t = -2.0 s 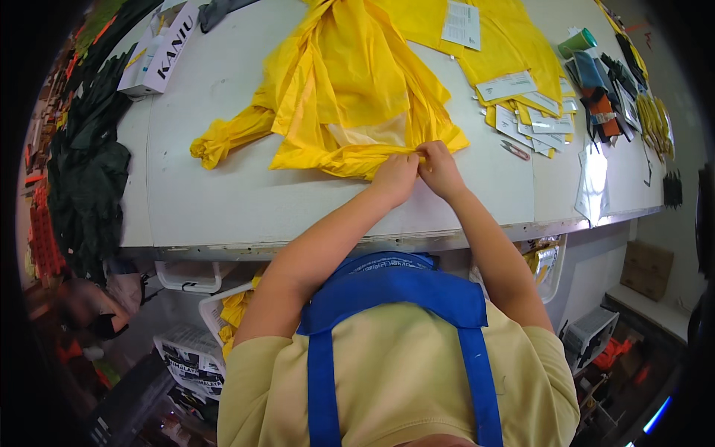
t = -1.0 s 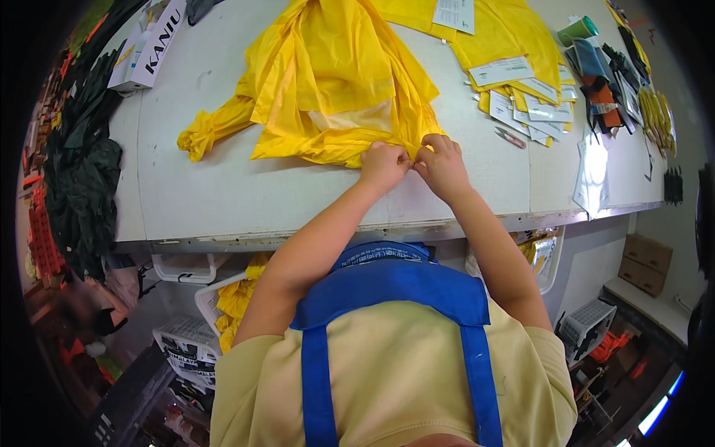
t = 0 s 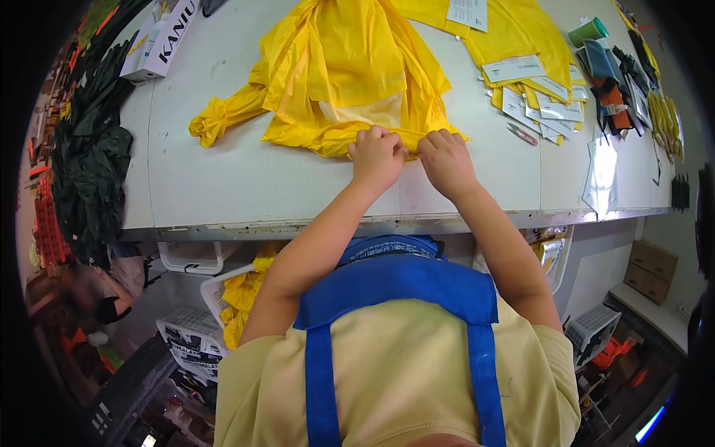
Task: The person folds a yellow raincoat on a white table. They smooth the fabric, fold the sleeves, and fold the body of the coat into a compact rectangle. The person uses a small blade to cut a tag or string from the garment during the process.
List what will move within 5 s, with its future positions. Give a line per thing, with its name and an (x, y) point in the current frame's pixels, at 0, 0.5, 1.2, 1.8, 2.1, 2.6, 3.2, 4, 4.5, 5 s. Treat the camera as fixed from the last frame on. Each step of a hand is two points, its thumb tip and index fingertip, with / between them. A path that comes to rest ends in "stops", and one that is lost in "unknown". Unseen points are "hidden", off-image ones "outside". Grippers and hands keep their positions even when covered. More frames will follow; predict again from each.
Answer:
yellow raincoat: (352, 76) (363, 78) (372, 100) (371, 124) (395, 118) (393, 122) (389, 131) (389, 133) (376, 121) (391, 96)
small thread snips: (523, 134) (523, 134) (523, 134) (523, 134) (523, 134) (523, 134) (527, 131) (428, 189) (445, 184) (373, 174)
left hand: (403, 153)/(399, 150) (339, 145)/(334, 143) (339, 157)/(306, 154) (344, 191)/(358, 162) (332, 156)/(319, 147) (418, 179)/(412, 180) (403, 173)/(402, 177) (404, 182)/(402, 184) (249, 231)/(223, 201) (285, 185)/(260, 162)
right hand: (425, 153)/(425, 153) (457, 156)/(457, 153) (409, 178)/(403, 170) (439, 203)/(430, 194) (456, 209)/(448, 201) (446, 212)/(439, 204) (531, 139)/(531, 131) (437, 195)/(436, 185) (432, 179)/(430, 169) (357, 180)/(359, 164)

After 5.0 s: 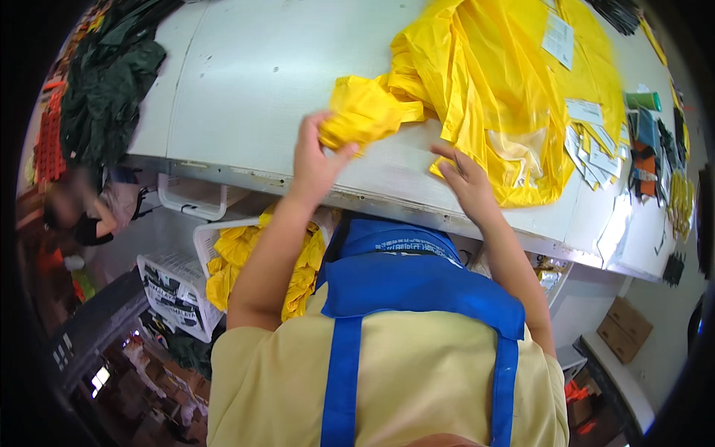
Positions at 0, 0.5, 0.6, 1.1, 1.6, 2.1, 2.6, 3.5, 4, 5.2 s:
yellow raincoat: (480, 95) (471, 100) (474, 99) (475, 95) (477, 89) (477, 91) (478, 91) (484, 94) (470, 85) (559, 67)
small thread snips: (456, 165) (433, 143) (441, 150) (463, 174) (492, 152) (457, 148) (456, 149) (532, 157) hidden hidden
left hand: (352, 147)/(331, 114) (361, 204)/(368, 204) (364, 175)/(376, 150) (418, 144)/(423, 139) (422, 152)/(424, 133) (426, 161)/(429, 139) (428, 162)/(436, 141) (407, 85)/(392, 65) (337, 48)/(372, 42) (523, 80)/(524, 70)
right hand: (437, 166)/(438, 150) (408, 156)/(409, 141) (418, 160)/(417, 149) (435, 166)/(435, 143) (471, 167)/(488, 141) (457, 164)/(468, 149) (455, 168)/(467, 151) (498, 172)/(494, 155) (496, 142)/(504, 120) (650, 234)/(645, 232)

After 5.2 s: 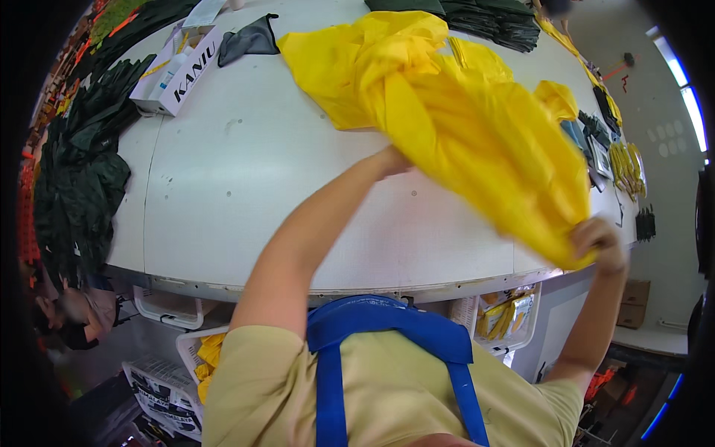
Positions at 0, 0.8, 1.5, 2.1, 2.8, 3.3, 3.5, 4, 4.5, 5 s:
yellow raincoat: (469, 129) (448, 145) (401, 222) (365, 215) (323, 234) (326, 210) (323, 213) (323, 211) (309, 217) (301, 219)
small thread snips: hidden hidden hidden hidden (331, 169) hidden hidden hidden (368, 237) (346, 211)
left hand: (434, 159)/(436, 147) (362, 90)/(359, 58) (386, 147)/(395, 154) (283, 230)/(279, 212) (317, 217)/(307, 203) (332, 259)/(334, 254) (338, 266)/(340, 260) (339, 258)/(342, 252) (322, 230)/(327, 230) (313, 224)/(319, 223)
right hand: (577, 243)/(570, 245) (486, 171)/(487, 163) (608, 262)/(601, 264) (512, 291)/(508, 285) (345, 171)/(332, 165) (406, 195)/(397, 191) (409, 192)/(402, 186) (371, 182)/(366, 167) (368, 230)/(356, 224) (352, 218)/(348, 203)

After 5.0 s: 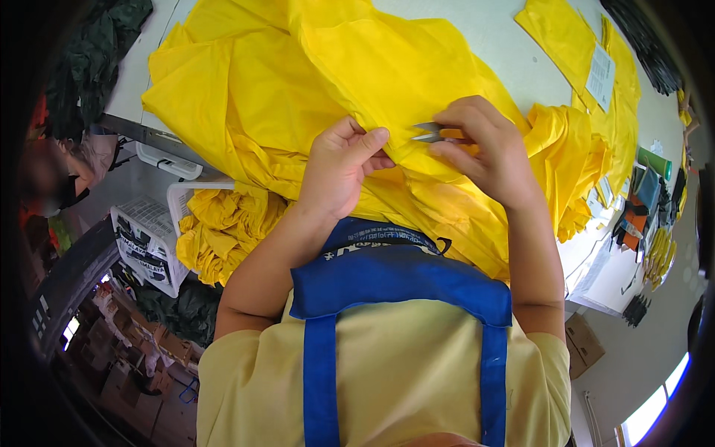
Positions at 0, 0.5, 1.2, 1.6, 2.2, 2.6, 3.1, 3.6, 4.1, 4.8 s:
yellow raincoat: (363, 112) (361, 108) (417, 119) (406, 104) (384, 111) (407, 134) (397, 139) (449, 164) (429, 135) (493, 140)
small thread snips: (436, 133) (409, 144) hidden hidden (546, 196) (586, 251) (561, 248) (526, 201) (579, 220) (622, 238)
left hand: (379, 127)/(387, 127) (380, 129)/(384, 135) (427, 78)/(404, 45) (501, 160)/(513, 135) (487, 147)/(489, 111) (472, 212)/(480, 158) (491, 203)/(505, 172) (478, 120)/(510, 82) (459, 57)/(458, 12) (597, 207)/(595, 204)
right hand: (440, 147)/(445, 124) (419, 155)/(424, 137) (547, 170)/(548, 158) (524, 192)/(513, 183) (518, 167)/(541, 151) (545, 245)/(558, 209) (523, 230)/(539, 216) (517, 184)/(544, 196) (528, 143)/(534, 131) (607, 226)/(627, 187)

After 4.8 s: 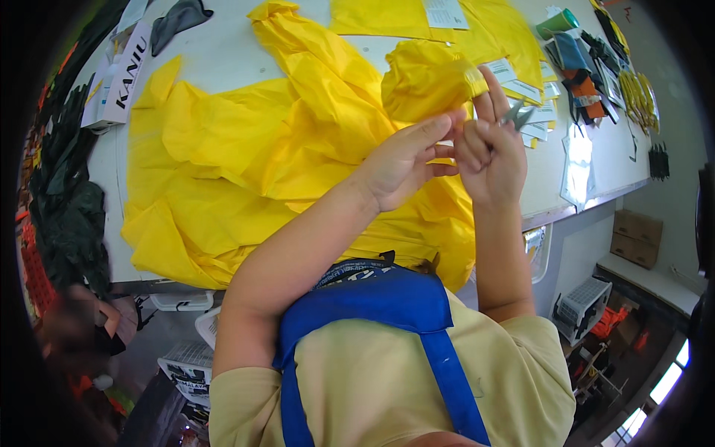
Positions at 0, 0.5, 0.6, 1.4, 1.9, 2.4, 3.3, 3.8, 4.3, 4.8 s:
yellow raincoat: (302, 162) (323, 174) (326, 176) (330, 176) (320, 173) (312, 183) (357, 175) (273, 171) (243, 194) (243, 186)
small thread snips: (514, 118) (526, 198) (518, 186) (516, 173) (494, 171) (465, 175) hidden hidden hidden hidden
left hand: (439, 122)/(457, 118) (450, 144)/(451, 130) (453, 149)/(452, 139) (446, 151)/(453, 141) (417, 220)/(428, 167) (409, 160)/(410, 118) (459, 77)/(455, 54) (365, 243)/(371, 232) (205, 245)/(198, 242) (206, 165)/(205, 152)
right hand: (479, 125)/(477, 72) (509, 190)/(519, 161) (491, 191)/(514, 169) (516, 172)/(525, 158) (456, 188)/(462, 165) (439, 181)/(455, 151) (563, 261)/(558, 255) (463, 115)/(456, 101) (359, 103)/(365, 106) (402, 68)/(405, 59)

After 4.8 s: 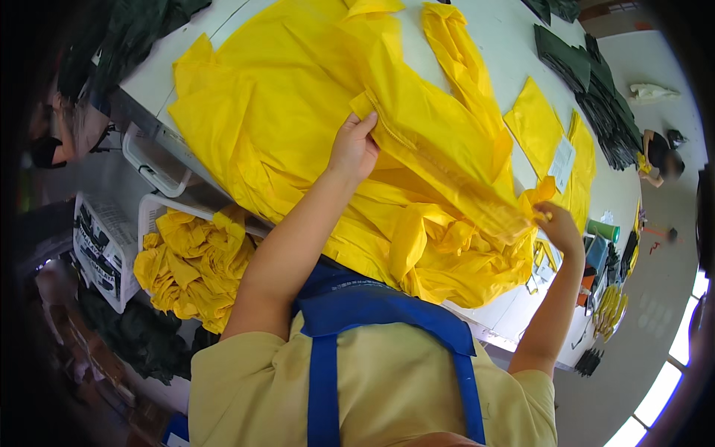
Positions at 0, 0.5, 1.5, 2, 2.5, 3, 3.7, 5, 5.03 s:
yellow raincoat: (374, 156) (343, 152) (306, 156) (308, 167) (309, 157) (302, 152) (329, 148) (409, 168) (407, 168)
small thread snips: hidden (396, 107) (354, 138) (346, 162) (335, 171) (348, 150) (355, 129) hidden hidden
left hand: (374, 110)/(380, 99) (354, 131)/(348, 127) (255, 174)/(244, 154) (280, 203)/(268, 175) (296, 179)/(289, 167) (315, 176)/(309, 174) (346, 197)/(341, 186) (370, 59)/(391, 35) (369, 57)/(390, 34)
right hand: (541, 203)/(542, 197) (379, 118)/(383, 123) (349, 152)/(346, 150) (334, 176)/(334, 172) (318, 185)/(325, 184) (338, 177)/(336, 161) (347, 143)/(355, 126) (406, 196)/(411, 184) (412, 197)/(417, 187)

